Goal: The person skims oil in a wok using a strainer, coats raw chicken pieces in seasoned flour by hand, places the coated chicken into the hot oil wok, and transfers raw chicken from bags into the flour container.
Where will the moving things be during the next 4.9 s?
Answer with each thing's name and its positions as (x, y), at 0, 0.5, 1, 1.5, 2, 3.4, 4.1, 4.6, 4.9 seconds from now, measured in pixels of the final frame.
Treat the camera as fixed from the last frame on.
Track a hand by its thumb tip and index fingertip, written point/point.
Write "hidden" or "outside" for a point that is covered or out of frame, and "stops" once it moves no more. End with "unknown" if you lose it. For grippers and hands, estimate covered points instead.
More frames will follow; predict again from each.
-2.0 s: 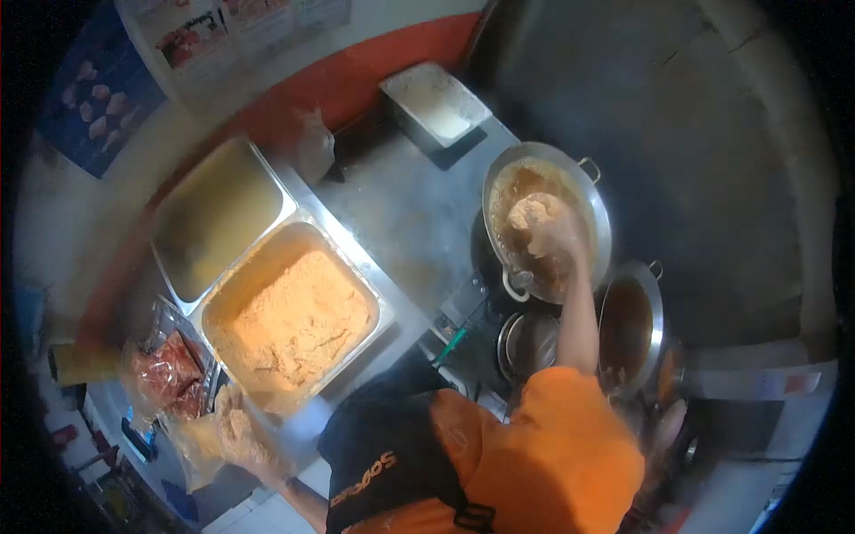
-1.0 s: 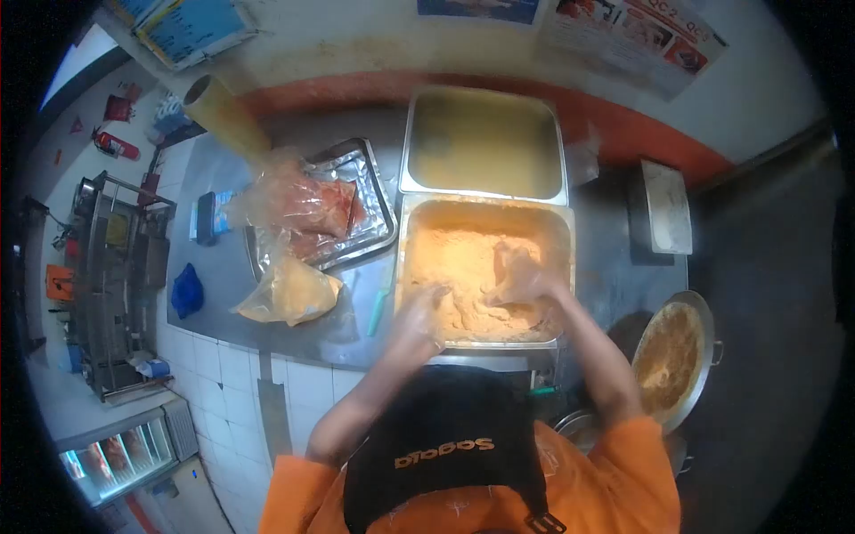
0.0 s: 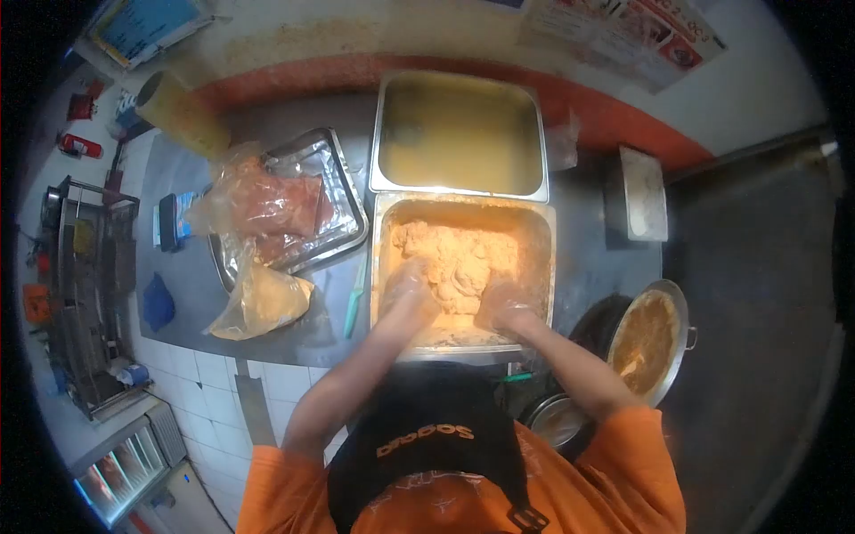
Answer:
flour-coated chicken pieces: hidden hidden hidden hidden hidden hidden hidden (465, 248) (469, 271)
left hand: (417, 275)/(427, 273) (443, 240)/(443, 233) (415, 257)/(418, 240) (420, 266)/(424, 257) (443, 249)/(436, 244) (430, 228)/(435, 233) (417, 243)/(425, 243) (446, 227)/(448, 225) (419, 241)/(421, 224)
right hand: (482, 310)/(495, 288) (456, 254)/(471, 249) (467, 275)/(480, 240) (466, 289)/(474, 254) (457, 270)/(461, 254) (461, 287)/(489, 233) (474, 247)/(484, 246) (466, 288)/(468, 262) (523, 267)/(525, 237)

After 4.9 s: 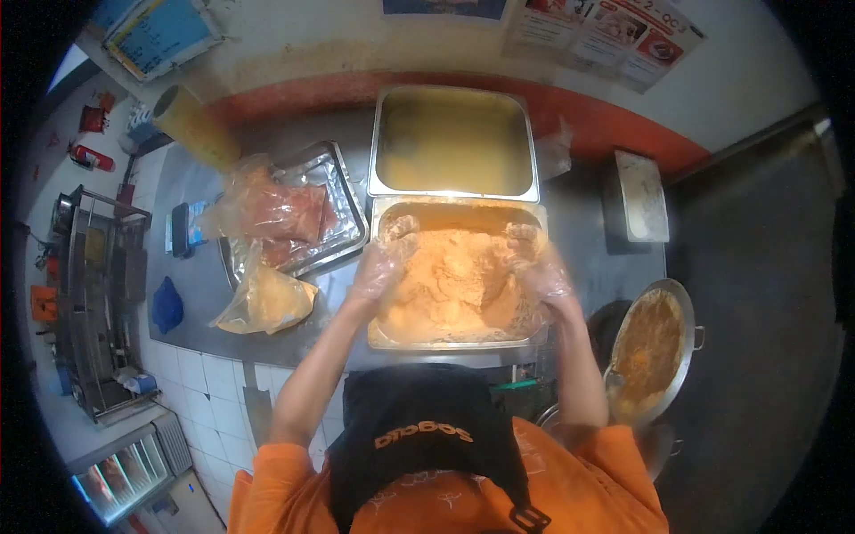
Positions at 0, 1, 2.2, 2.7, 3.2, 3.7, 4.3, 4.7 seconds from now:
flour-coated chicken pieces: (461, 267) (490, 264) (634, 308) (675, 350) (670, 326) hidden hidden hidden
flour-coated chicken pieces: hidden hidden hidden hidden hidden hidden (439, 267) (460, 259)
left hand: (412, 238)/(414, 224) (422, 294)/(421, 283) (428, 266)/(430, 233) (430, 278)/(421, 251) (436, 292)/(422, 258) (460, 279)/(464, 266) (427, 271)/(430, 253) (443, 274)/(445, 242)
right hand: (513, 261)/(514, 232) (484, 266)/(489, 255) (636, 318)/(647, 293) (678, 340)/(678, 336) (699, 325)/(701, 323) (548, 258)/(538, 243) (470, 293)/(479, 281) (466, 269)/(465, 244)

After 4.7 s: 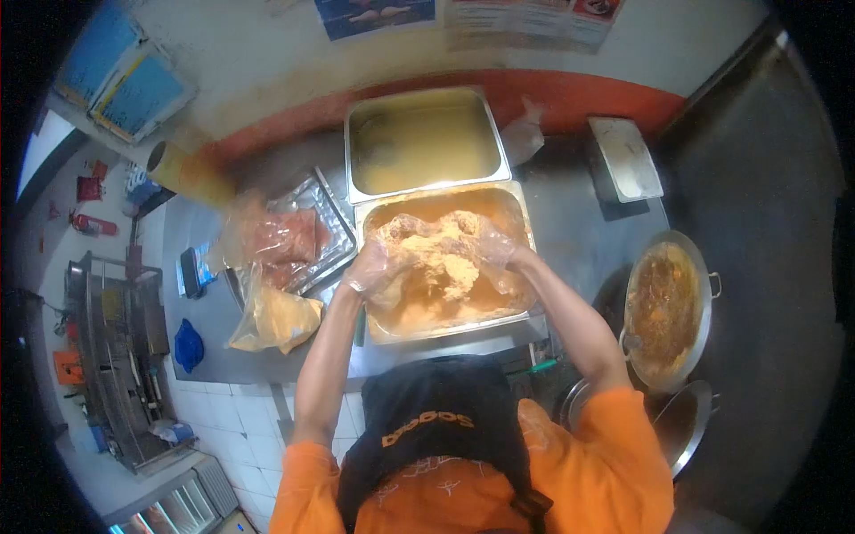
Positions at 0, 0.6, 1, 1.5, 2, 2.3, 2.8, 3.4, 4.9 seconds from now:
flour-coated chicken pieces: (438, 243) (522, 218) (687, 298) (672, 345) hidden hidden hidden hidden hidden
flour-coated chicken pieces: hidden hidden hidden hidden hidden hidden (446, 249) (469, 231) (646, 296)
left hand: (423, 260)/(421, 230) (434, 256)/(436, 226) (456, 266)/(455, 246) (432, 274)/(437, 264) (421, 248)/(425, 225) (398, 245)/(404, 215) (425, 241)/(439, 213) (404, 236)/(388, 203) (405, 234)/(395, 207)
right hand: (444, 251)/(443, 230) (529, 239)/(533, 219) (685, 296)/(696, 285) (681, 333)/(685, 333) (531, 250)/(522, 227) (441, 310)/(449, 289) (441, 267)/(440, 249) (493, 248)/(485, 229) (542, 237)/(541, 214)

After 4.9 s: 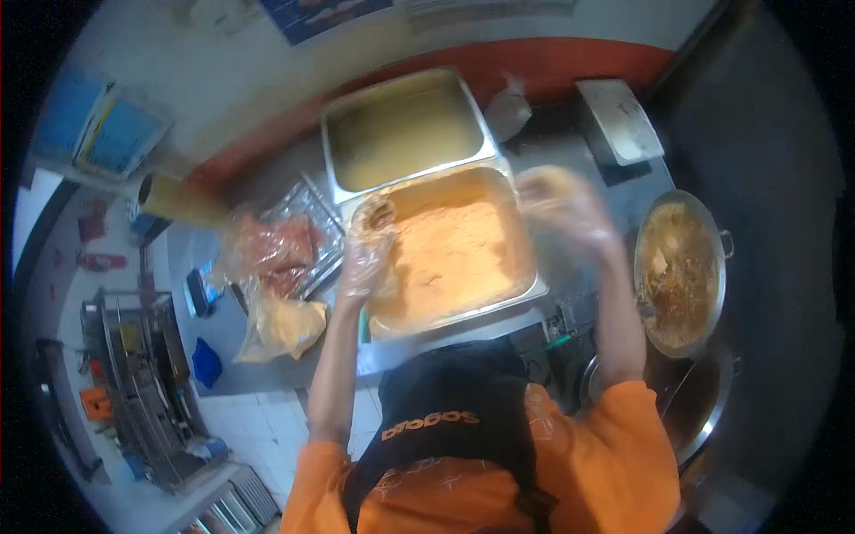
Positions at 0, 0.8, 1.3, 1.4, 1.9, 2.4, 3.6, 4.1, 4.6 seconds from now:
flour-coated chicken pieces: hidden hidden hidden hidden hidden hidden hidden (432, 261) (450, 257)
left hand: (390, 227)/(378, 201) (366, 262)/(356, 239) (372, 266)/(365, 248) stops
right hand: (532, 213)/(528, 189) (451, 250)/(449, 225) (408, 250)/(416, 241) (410, 261)/(415, 252) (447, 271)/(445, 264) (420, 298)/(423, 291) (420, 275)/(418, 266) (458, 259)/(457, 252) (455, 258)/(473, 255)

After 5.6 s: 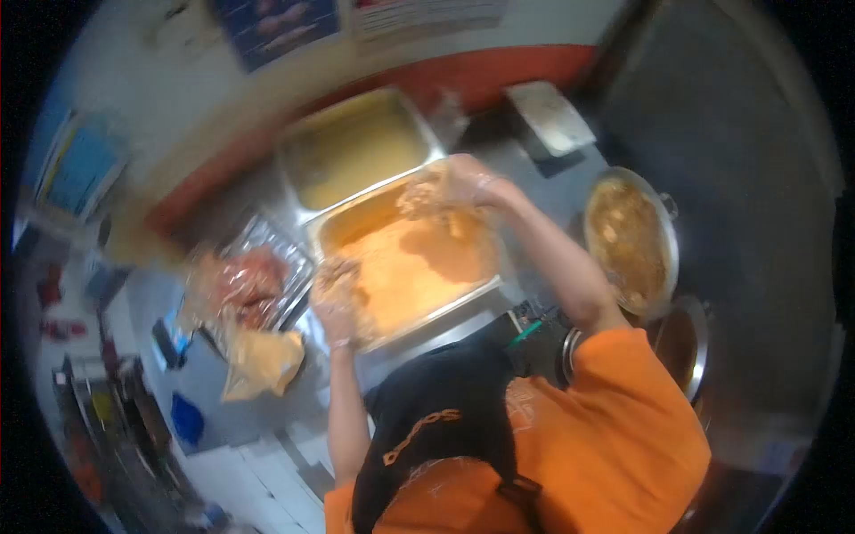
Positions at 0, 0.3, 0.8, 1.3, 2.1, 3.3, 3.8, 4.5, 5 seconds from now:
flour-coated chicken pieces: (422, 198) (561, 182) (648, 262) (658, 265) hidden hidden hidden hidden hidden
left hand: (347, 275)/(339, 260) (348, 278)/(339, 262) (346, 273)/(340, 263) (346, 274)/(335, 261) (360, 274)/(344, 250) (255, 396)/(245, 376) (264, 395)/(250, 378) (232, 440)/(222, 432) (241, 409)/(214, 398)
right hand: (428, 200)/(417, 187) (568, 189)/(557, 166) (649, 263)/(648, 252) (665, 263)/(665, 262) (757, 161)/(759, 147) unknown

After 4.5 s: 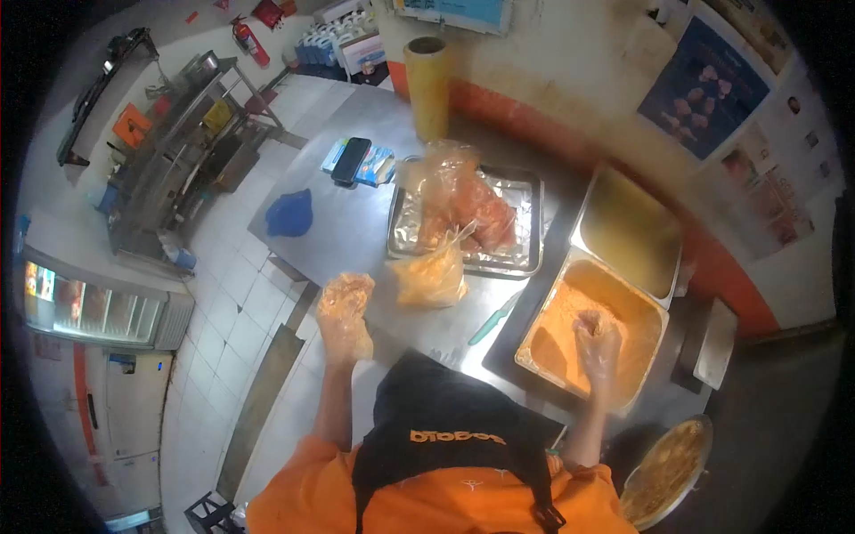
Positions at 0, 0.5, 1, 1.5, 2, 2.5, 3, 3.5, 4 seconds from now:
clear plastic chicken bag: (474, 204) (468, 206) (504, 196) (539, 214) (566, 274) (553, 258) (585, 273) (592, 258) (585, 285)
left hand: (357, 294)/(354, 279) (386, 283)/(377, 251) (383, 313)/(385, 280) (518, 243)/(537, 232) (534, 265)/(554, 260) (573, 245)/(573, 231) (640, 274)/(648, 268) (659, 281)/(668, 272) (600, 290)/(596, 280)
right hand: (579, 322)/(584, 315) (464, 185)/(462, 175) (503, 179)/(516, 177) (594, 186)/(596, 187) (637, 315)/(639, 297) (641, 327)/(631, 313) (629, 325)/(637, 312) (641, 335)/(650, 324) (625, 327)/(639, 306)

